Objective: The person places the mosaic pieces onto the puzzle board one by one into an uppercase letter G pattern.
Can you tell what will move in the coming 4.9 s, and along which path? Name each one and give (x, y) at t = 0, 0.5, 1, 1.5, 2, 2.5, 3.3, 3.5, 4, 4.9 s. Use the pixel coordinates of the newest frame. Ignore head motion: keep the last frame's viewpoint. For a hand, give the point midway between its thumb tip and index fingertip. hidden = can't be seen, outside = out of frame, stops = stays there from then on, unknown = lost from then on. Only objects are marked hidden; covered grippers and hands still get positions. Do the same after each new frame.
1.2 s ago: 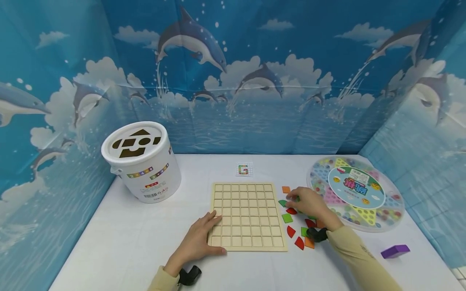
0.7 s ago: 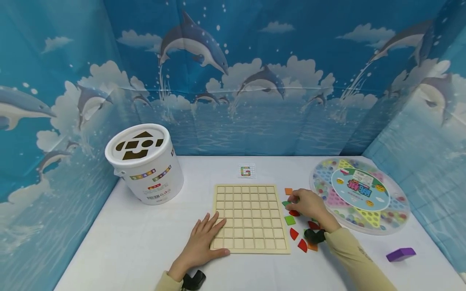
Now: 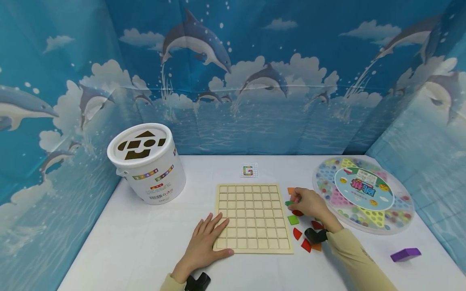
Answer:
dark green quarter-circle tile: (289, 203) (269, 194) (245, 196) (235, 196) stops
right hand: (298, 204) (274, 196) (252, 196) (242, 196) (239, 196) (239, 196) (240, 196) (244, 196) (279, 192) (299, 220)

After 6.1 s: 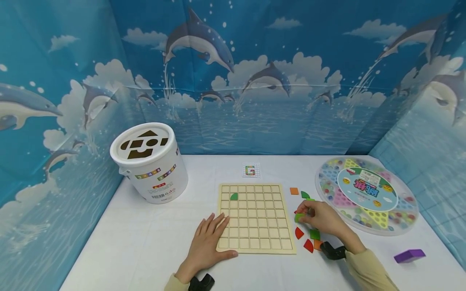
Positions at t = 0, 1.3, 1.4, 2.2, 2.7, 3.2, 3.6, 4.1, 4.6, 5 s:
light green square tile: (299, 217) (242, 196) stops
right hand: (305, 217) (251, 194) (250, 194) (252, 194) (252, 194) (267, 191) (290, 186) (298, 189) (300, 193) (301, 194)

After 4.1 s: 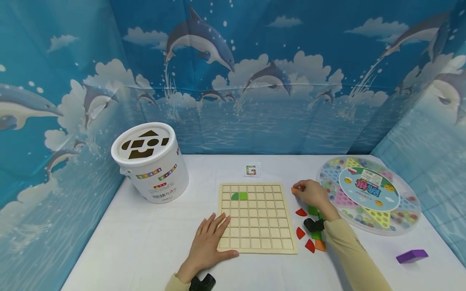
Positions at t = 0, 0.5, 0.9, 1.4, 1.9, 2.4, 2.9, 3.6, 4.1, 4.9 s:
orange square tile: (296, 190) (296, 192) (297, 194) (283, 190) (260, 195) (252, 196) stops
right hand: (299, 189) (301, 192) (302, 193) (287, 190) (266, 196) (259, 194) (259, 193) (261, 195) (262, 196) (305, 187)

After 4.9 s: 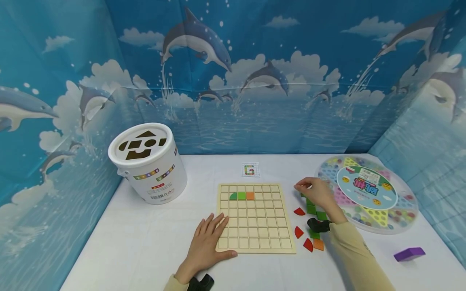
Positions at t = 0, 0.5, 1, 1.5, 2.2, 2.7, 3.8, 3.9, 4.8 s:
dark green quarter-circle tile: (303, 195) (303, 193) (303, 193) (300, 191) (277, 189) (261, 194) stops
right hand: (303, 187) (310, 193) (309, 194) (306, 192) (283, 190) (269, 193) stops

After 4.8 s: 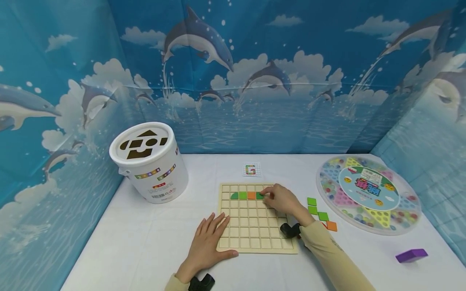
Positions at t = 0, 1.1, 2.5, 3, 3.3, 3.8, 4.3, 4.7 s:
light green square tile: (312, 201) (312, 201) (304, 198) (277, 199) (257, 200) (240, 203) (234, 203) (234, 204)
right hand: (269, 196) (312, 197) (308, 200) (283, 201) (264, 200) (247, 203) (241, 203) (242, 201)

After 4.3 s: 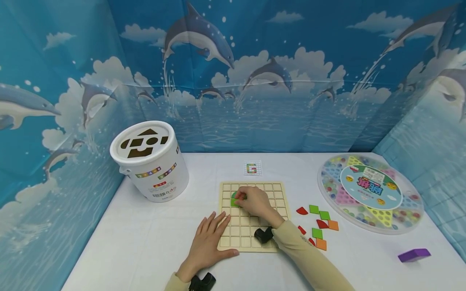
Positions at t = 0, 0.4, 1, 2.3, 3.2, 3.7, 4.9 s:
orange square tile: (333, 226) (333, 226) (333, 226) hidden (333, 226) (335, 229) (283, 218)
right hand: (242, 202) (243, 200) (244, 201) (291, 196) (336, 225) (338, 228) (287, 221)

